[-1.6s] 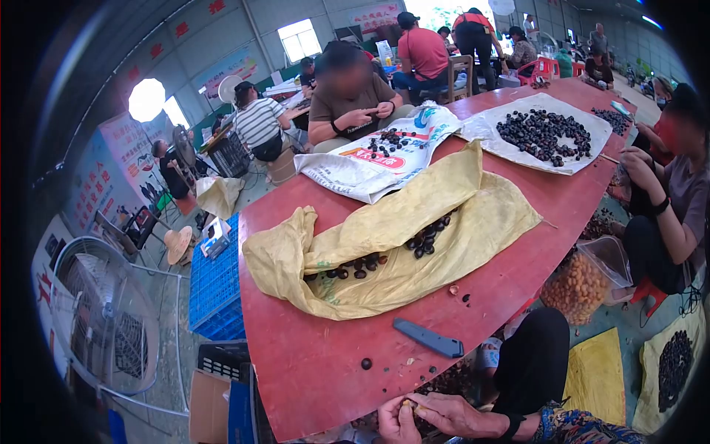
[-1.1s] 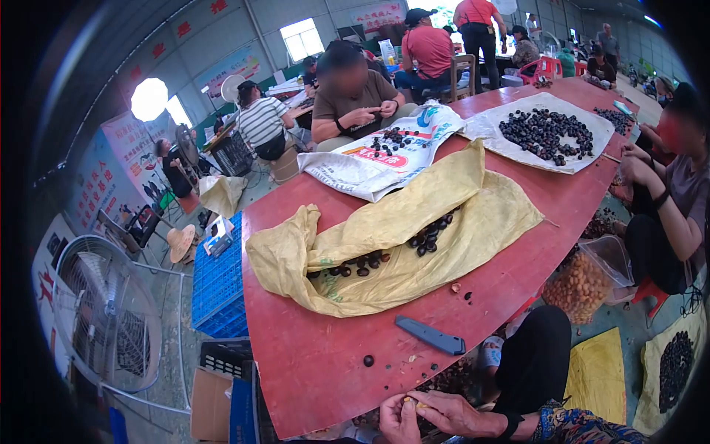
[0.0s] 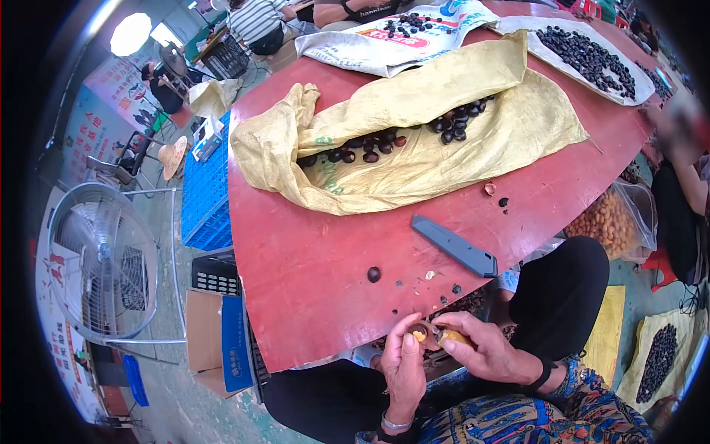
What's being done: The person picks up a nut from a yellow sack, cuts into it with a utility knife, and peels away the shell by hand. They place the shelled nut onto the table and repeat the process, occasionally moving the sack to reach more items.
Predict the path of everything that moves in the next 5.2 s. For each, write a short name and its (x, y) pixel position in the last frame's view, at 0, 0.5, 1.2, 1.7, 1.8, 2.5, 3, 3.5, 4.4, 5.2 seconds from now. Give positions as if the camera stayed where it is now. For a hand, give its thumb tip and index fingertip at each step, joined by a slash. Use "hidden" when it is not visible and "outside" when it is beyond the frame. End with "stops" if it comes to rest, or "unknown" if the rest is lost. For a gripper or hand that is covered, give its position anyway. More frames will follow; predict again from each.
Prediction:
small yellow-handled knife: (450, 336) (439, 340) (452, 335) (449, 341) (448, 340) (458, 328) (451, 342) (443, 339) (451, 343) (427, 344)
dark-shelled nut with yellow flesh: (418, 333) (422, 335) (422, 332) (428, 335) (426, 336) (422, 333) (429, 337) (425, 335) (426, 339) (409, 352)
left hand: (406, 334)/(418, 317) (411, 336)/(417, 327) (411, 333)/(422, 322) (422, 338)/(422, 328) (423, 339)/(420, 329) (412, 336)/(423, 317) (422, 339)/(424, 330) (421, 338)/(421, 329) (429, 342)/(422, 332) (410, 362)/(413, 337)
right hand: (447, 348)/(438, 319) (439, 351)/(427, 323) (447, 347)/(436, 319) (443, 351)/(432, 321) (442, 351)/(430, 324) (455, 337)/(443, 315) (445, 352)/(435, 323) (441, 346)/(428, 323) (446, 347)/(434, 323) (435, 341)/(419, 324)

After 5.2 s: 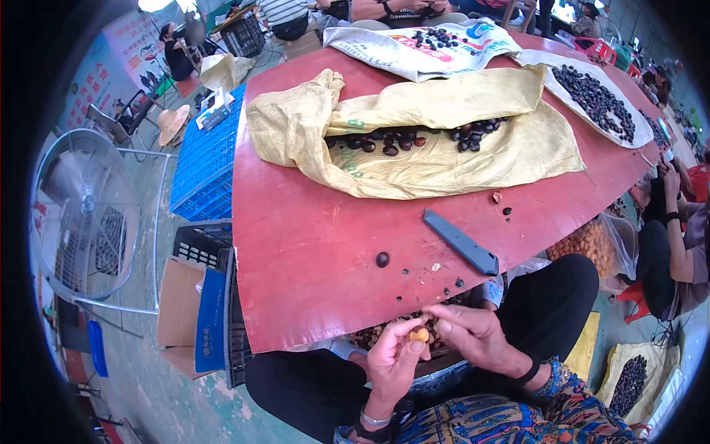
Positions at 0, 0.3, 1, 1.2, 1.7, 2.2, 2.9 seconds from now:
small yellow-handled knife: (437, 327) (453, 326) (463, 330) (463, 331) (462, 328) (464, 329) (452, 329)
dark-shelled nut with yellow flesh: (418, 335) (418, 322) (435, 327) stops
left hand: (421, 344)/(422, 321) (420, 331)/(415, 303) (440, 336)/(428, 316) (439, 336)/(428, 315) (438, 333)/(427, 314) (441, 330)/(430, 312) (438, 326)/(426, 313)
right hand: (445, 325)/(429, 308) (451, 334)/(438, 316) (453, 343)/(444, 313) (453, 342)/(444, 315) (455, 338)/(445, 311) (455, 340)/(446, 309) (447, 338)/(441, 308)

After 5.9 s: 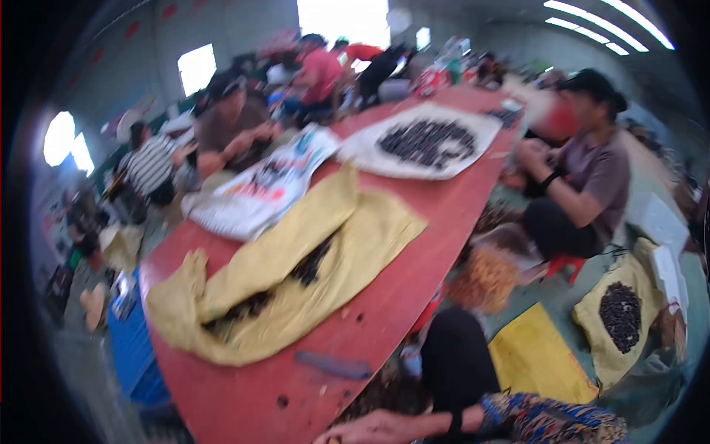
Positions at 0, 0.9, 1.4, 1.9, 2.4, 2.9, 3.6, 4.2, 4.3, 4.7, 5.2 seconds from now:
small yellow-handled knife: hidden (347, 434) (347, 432) hidden hidden hidden hidden outside outside outside outside
dark-shelled nut with yellow flesh: (334, 440) (332, 431) (332, 433) (333, 436) (334, 438) (343, 441) (304, 439) hidden outside hidden hidden
left hand: (329, 437)/(334, 429) (323, 435)/(326, 423) (330, 433)/(330, 425) (324, 438)/(329, 433) (328, 440)/(329, 430) (335, 441)/(333, 424) (309, 441)/(299, 430) outside outside outside (272, 429)/(262, 411)
right hand: (352, 438)/(330, 435) outside/(326, 418) (349, 439)/(328, 421) outside/(324, 430) (346, 439)/(324, 425) (346, 427)/(326, 414) (356, 441)/(334, 438) outside outside outside outside

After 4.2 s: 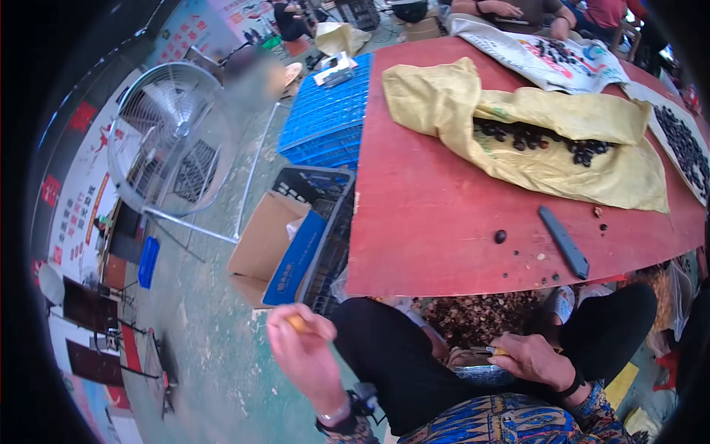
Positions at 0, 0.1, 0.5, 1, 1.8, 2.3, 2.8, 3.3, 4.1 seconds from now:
small yellow-handled knife: (497, 352) (491, 352) (496, 345) (551, 342) (572, 293) (555, 287) (545, 291) (541, 290) (544, 298)
dark-shelled nut with yellow flesh: (297, 322) (297, 298) hidden hidden hidden hidden hidden hidden hidden
round dark-shelled nut: (500, 236) (500, 236) (500, 236) (500, 236) (517, 269) (513, 270) (517, 278) (517, 287) (522, 290)
left hand: (299, 319)/(301, 304) (295, 301)/(298, 292) (338, 284)/(337, 276) (490, 257)/(492, 232) (522, 273)/(524, 257) (514, 272)/(518, 258) (519, 279)/(520, 266) (522, 289)/(515, 274) (525, 294)/(522, 278)
right hand: (494, 363)/(496, 347) (490, 363)/(492, 347) (492, 358)/(493, 335) (544, 362)/(540, 330) (564, 302)/(559, 274) (555, 293)/(542, 273) (541, 294)/(536, 273) (537, 296)/(528, 275) (546, 303)/(529, 280)

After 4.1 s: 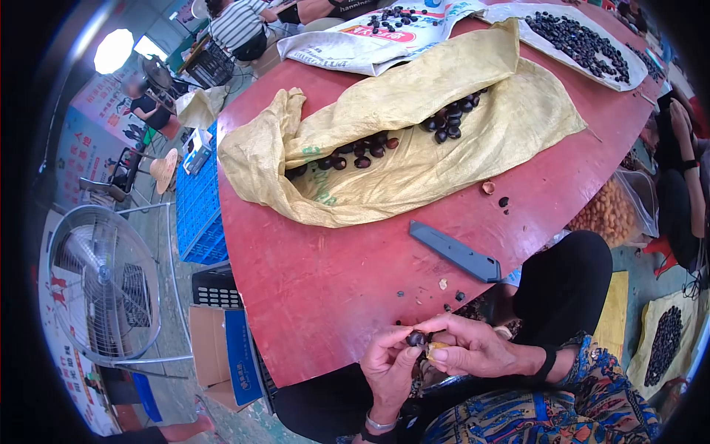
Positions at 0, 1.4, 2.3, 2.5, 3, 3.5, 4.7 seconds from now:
small yellow-handled knife: (437, 346) (431, 347) (446, 339) (449, 338) (442, 346) hidden hidden
round dark-shelled nut: (416, 339) (416, 340) (403, 329) (402, 331) (413, 338) (416, 340) hidden
left hand: (417, 346)/(406, 331) (417, 345)/(409, 329) (401, 340)/(394, 315) (400, 339)/(396, 319) (411, 343)/(409, 327) (416, 346)/(413, 333) (422, 346)/(421, 336)
right hand: (438, 355)/(414, 331) (437, 354)/(416, 328) (442, 345)/(430, 327) (439, 349)/(438, 321) (433, 357)/(422, 327) (435, 366)/(419, 341) (438, 371)/(421, 357)

